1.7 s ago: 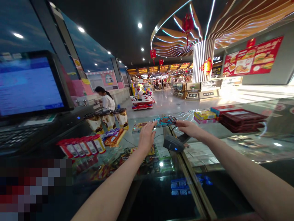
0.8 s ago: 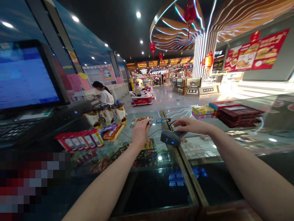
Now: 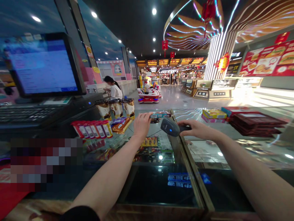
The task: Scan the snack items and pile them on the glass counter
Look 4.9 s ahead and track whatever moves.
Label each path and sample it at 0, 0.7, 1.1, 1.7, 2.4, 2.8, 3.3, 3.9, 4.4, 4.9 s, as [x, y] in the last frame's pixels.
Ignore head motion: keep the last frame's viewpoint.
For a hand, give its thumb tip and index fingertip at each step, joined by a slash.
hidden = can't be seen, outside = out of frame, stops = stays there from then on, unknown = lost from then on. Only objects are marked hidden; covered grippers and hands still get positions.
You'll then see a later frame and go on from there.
blue snack box: [160, 115] [160, 115] [160, 115] [160, 115] [162, 114] [168, 114] [173, 114] [176, 113] [171, 118] [164, 111]
gray handheld barcode scanner: [171, 127] [169, 126] [169, 126] [172, 137] [173, 138] stops
left hand: [151, 119]/[153, 113] [151, 120]/[153, 114] [151, 120]/[153, 114] [151, 119]/[153, 113] [153, 119]/[155, 113] [156, 118]/[159, 112] [161, 119]/[165, 114] [164, 119]/[166, 112] [165, 121]/[166, 112] [162, 115]/[157, 109]
right hand: [180, 135]/[174, 127] [177, 134]/[172, 126] [177, 134]/[172, 126] [181, 144]/[174, 134] [183, 122]/[179, 117] [181, 119]/[177, 113] [184, 114]/[181, 112] [185, 113]/[187, 110] [179, 118]/[177, 113] [176, 121]/[177, 115]

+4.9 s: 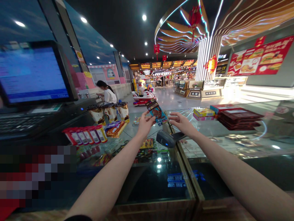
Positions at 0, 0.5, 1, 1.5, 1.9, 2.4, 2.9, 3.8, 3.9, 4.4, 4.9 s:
blue snack box: [157, 112] [160, 112] [163, 112] [173, 107] [192, 103] [199, 106] [200, 107] [203, 107] [203, 107] [207, 107] [203, 110]
left hand: [155, 116]/[151, 111] [157, 117]/[148, 109] [157, 117]/[152, 108] [165, 113]/[163, 106] [187, 109]/[186, 105] [200, 112]/[199, 109] [200, 114]/[199, 110] [203, 112]/[201, 108] [203, 112]/[200, 108] [197, 113]/[192, 106] [177, 117]/[177, 113]
right hand: [169, 122]/[169, 116] [170, 117]/[174, 115] [173, 116]/[178, 114] [185, 106]/[186, 108] [204, 103]/[199, 103] unknown

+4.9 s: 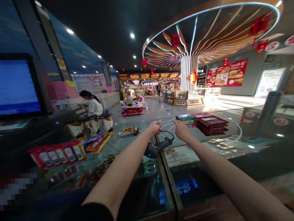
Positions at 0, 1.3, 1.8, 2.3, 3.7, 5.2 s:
gray handheld barcode scanner: [155, 150] [155, 150] [155, 150] [155, 150] [155, 150] [152, 140]
gold and brown snack box: [128, 132] [132, 134] [133, 134] [135, 130] [148, 134] [143, 131]
left hand: [161, 128]/[162, 123] [120, 140]/[121, 132] [121, 142]/[121, 132] [123, 139]/[124, 129] [139, 139]/[140, 133] [133, 137]/[134, 132]
right hand: [177, 128]/[173, 121] [149, 134]/[144, 130] [141, 136]/[135, 131] [145, 134]/[139, 129] [161, 137]/[155, 132] [159, 148]/[154, 140]

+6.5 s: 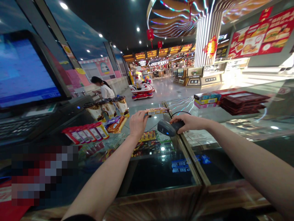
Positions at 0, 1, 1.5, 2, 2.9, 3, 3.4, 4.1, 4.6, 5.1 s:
gold and brown snack box: [156, 111] [160, 109] [164, 109] [171, 102] [176, 95] [177, 95] [194, 89] [204, 91] stops
left hand: [148, 116]/[148, 111] [150, 114]/[150, 109] [152, 113]/[154, 108] [155, 111]/[155, 102] [171, 101]/[174, 96] [172, 100]/[175, 95] [192, 92]/[191, 90] [194, 90]/[197, 90] [188, 90]/[188, 88] [192, 97]/[192, 96]
right hand: [179, 133]/[170, 125] [177, 107]/[173, 105] [176, 106]/[173, 104] [179, 104]/[183, 104] [181, 99]/[178, 97] [183, 99]/[180, 96] [193, 103]/[191, 92] [193, 104]/[194, 93] [197, 104]/[196, 94] unknown

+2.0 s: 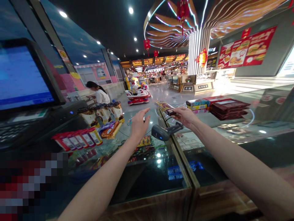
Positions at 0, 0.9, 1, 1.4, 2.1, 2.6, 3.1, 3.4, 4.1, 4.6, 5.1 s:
gold and brown snack box: [165, 108] [168, 102] [170, 102] [185, 97] [194, 99] [194, 99] [194, 99] [195, 98] stops
left hand: [149, 117]/[150, 109] [165, 108]/[167, 102] [166, 106]/[169, 102] [184, 99]/[184, 97] [186, 97]/[188, 98] [181, 97]/[181, 95] [185, 104]/[185, 103] [188, 102]/[189, 101] [186, 104]/[189, 100] [186, 104]/[188, 101] [183, 104]/[183, 100]
right hand: [173, 110]/[175, 110] [174, 106]/[172, 104] [176, 106]/[173, 103] [185, 109]/[183, 99] [186, 110]/[186, 100] [189, 110]/[189, 101] unknown

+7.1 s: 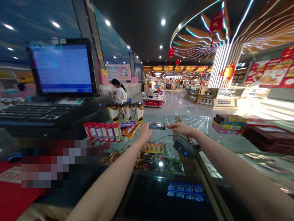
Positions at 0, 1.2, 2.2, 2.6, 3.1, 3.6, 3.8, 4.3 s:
gray handheld barcode scanner: [186, 147] [186, 147] [186, 147] [186, 147] [184, 145] [183, 140] [182, 136] [181, 137]
blue snack box: [158, 126] [169, 120] [172, 126] [169, 125] [166, 123] stops
left hand: [150, 129]/[150, 124] [159, 127]/[163, 119] [166, 133]/[168, 127] [161, 128]/[164, 124] [159, 127]/[161, 123] stops
right hand: [173, 131]/[166, 128] [179, 126]/[176, 119] [184, 124]/[184, 123] [186, 128]/[183, 120] [200, 152]/[190, 136] [194, 150]/[186, 138] stops

